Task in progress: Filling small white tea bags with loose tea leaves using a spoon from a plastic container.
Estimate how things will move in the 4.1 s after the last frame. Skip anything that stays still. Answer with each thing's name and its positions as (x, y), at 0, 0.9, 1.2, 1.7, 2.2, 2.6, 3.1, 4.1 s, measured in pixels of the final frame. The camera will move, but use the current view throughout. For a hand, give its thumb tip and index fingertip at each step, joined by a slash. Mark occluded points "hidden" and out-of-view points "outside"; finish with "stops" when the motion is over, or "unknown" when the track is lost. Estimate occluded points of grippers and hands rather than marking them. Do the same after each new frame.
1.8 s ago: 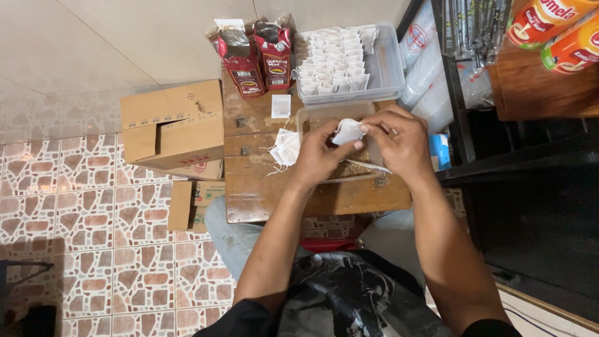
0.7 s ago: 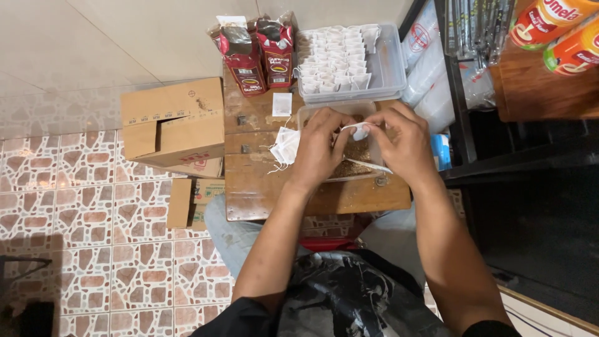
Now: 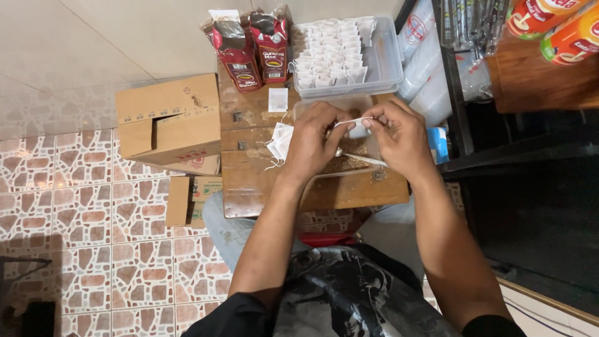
left hand: (353, 123)/(351, 123) (368, 138)/(356, 129) (354, 120)/(352, 118) (355, 125)/(354, 121) (348, 122)/(345, 123) (360, 137)/(349, 131) (362, 135)/(357, 130) (350, 116)/(349, 117)
right hand: (367, 120)/(363, 117) (368, 117)/(367, 115) (363, 121)/(365, 118) (360, 124)/(359, 117) (359, 130)/(354, 125) (361, 124)/(359, 118) stops

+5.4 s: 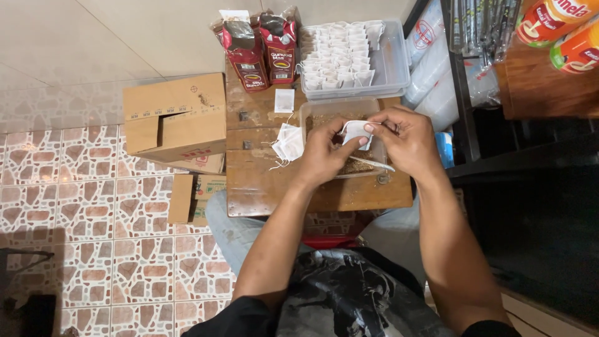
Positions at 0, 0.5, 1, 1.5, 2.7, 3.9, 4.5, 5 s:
white drawstring tea bag: (357, 133) (362, 134) (361, 136) (356, 132) (362, 116) (389, 60) (371, 39) (372, 38)
left hand: (368, 137)/(361, 129) (358, 125)/(357, 121) (359, 127)/(358, 125) (368, 138)/(360, 131) (366, 130)/(359, 114) (336, 139)/(328, 124) (330, 147)/(328, 138) (255, 155)/(246, 147)
right hand: (368, 125)/(366, 120) (367, 126)/(366, 121) (365, 128)/(362, 122) (368, 125)/(365, 118) (375, 114)/(388, 86) (400, 62)/(401, 56) (380, 40)/(375, 36) (299, 102)/(295, 99)

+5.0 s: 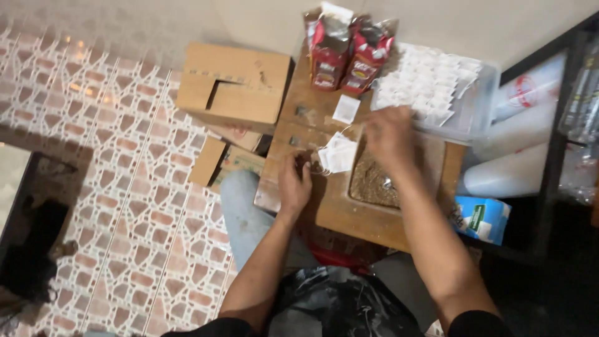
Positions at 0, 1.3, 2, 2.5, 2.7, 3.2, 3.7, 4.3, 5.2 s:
white drawstring tea bag: hidden (342, 155) (397, 191) (395, 189) (379, 184) (362, 179) (361, 180) (384, 169) (400, 181)
metal spoon: (390, 185) (390, 185) (390, 185) (390, 185) (406, 196) (403, 183) (404, 194) (442, 182) (430, 178)
left hand: (307, 162)/(301, 152) (349, 157)/(344, 160) (413, 210)/(415, 182) (407, 189)/(401, 183) (401, 186)/(386, 181) (384, 172)/(368, 176) (381, 172)/(366, 177) (388, 169)/(384, 163) (398, 183)/(403, 173)
right hand: (368, 125)/(366, 121) (350, 158)/(350, 152) (410, 196)/(403, 193) (404, 210)/(398, 197) (431, 199)/(448, 197) (420, 191)/(417, 186) (433, 199)/(421, 200) (485, 192)/(470, 188) (456, 176)/(445, 178)

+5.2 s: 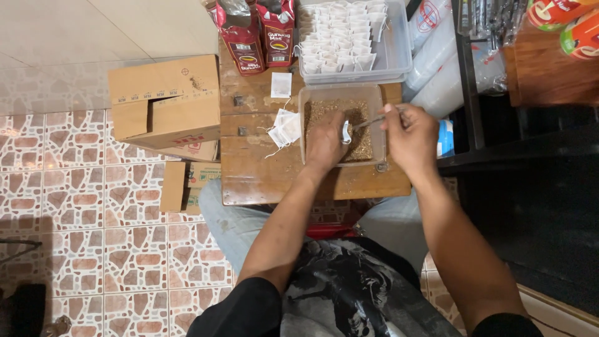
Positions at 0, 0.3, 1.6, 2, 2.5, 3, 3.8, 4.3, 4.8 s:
white drawstring tea bag: (346, 132) (342, 131) (321, 127) (325, 128) (344, 128) (339, 127) (316, 123) (324, 123) (340, 127)
metal spoon: (373, 121) (372, 121) (365, 146) (383, 128) (376, 116) (373, 112) (355, 133) (387, 114) (382, 116)
left hand: (345, 135)/(346, 124) (344, 131)/(343, 127) (334, 117)/(322, 122) (338, 122)/(325, 122) (348, 125)/(346, 119) (348, 126)/(339, 120) (329, 113)/(318, 117) (339, 118)/(326, 117) (341, 129)/(342, 118)
right hand: (387, 108)/(378, 113) (386, 107)/(378, 118) (386, 139)/(377, 145) (420, 120)/(405, 123) (399, 98)/(390, 111) (405, 99)/(394, 103) (368, 127)/(360, 132) (421, 107)/(407, 110) (415, 100)/(402, 105)

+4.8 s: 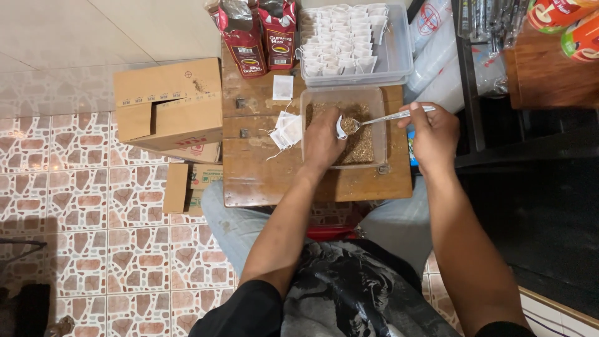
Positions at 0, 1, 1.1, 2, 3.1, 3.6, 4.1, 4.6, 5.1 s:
white drawstring tea bag: (341, 129) (347, 132) (345, 133) (325, 135) (342, 132) (329, 134) (324, 134) (338, 132) (341, 132)
metal spoon: (382, 119) (377, 119) (377, 117) (369, 150) (373, 122) (380, 133) (373, 138) (376, 118) (371, 122)
left hand: (342, 131)/(343, 120) (353, 133)/(350, 123) (355, 132)/(351, 124) (343, 124)/(332, 128) (353, 128)/(347, 121) (345, 124)/(334, 126) (340, 122)/(330, 125) (346, 123)/(340, 122) (350, 129)/(345, 120)
right hand: (415, 103)/(401, 108) (394, 108)/(388, 113) (399, 107)/(394, 112) (392, 142)/(383, 146) (390, 113)/(381, 116) (406, 130)/(396, 135) (401, 129)/(389, 136) (408, 101)/(395, 110) (385, 111)/(377, 115)

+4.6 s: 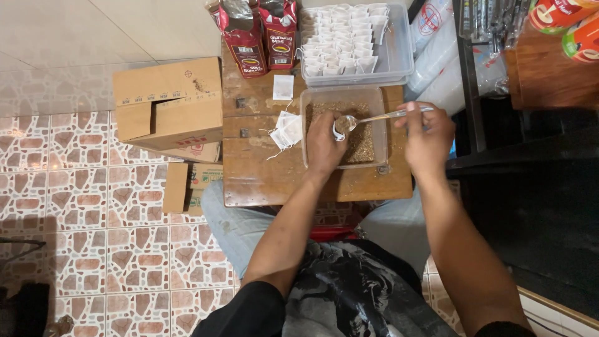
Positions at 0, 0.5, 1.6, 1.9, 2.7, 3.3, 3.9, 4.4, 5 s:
white drawstring tea bag: (339, 132) (342, 132) (342, 130) (342, 131) (330, 124) (360, 121) (362, 121) (361, 125) (357, 119)
metal spoon: (377, 118) (372, 123) (362, 128) (370, 125) (373, 148) stops
left hand: (347, 123)/(341, 122) (351, 129)/(345, 120) (353, 130)/(346, 116) (354, 129)/(346, 116) (346, 125)/(324, 102) (359, 135)/(361, 103) (352, 112)/(355, 110) (352, 113)/(352, 114) (365, 129)/(359, 114)
right hand: (409, 101)/(396, 110) (386, 112)/(378, 116) (372, 123)/(368, 129) (384, 118)/(374, 125) (392, 143)/(392, 139) (375, 120)/(374, 117) (374, 119)/(375, 115) (372, 120)/(371, 116) (370, 113)/(369, 106)

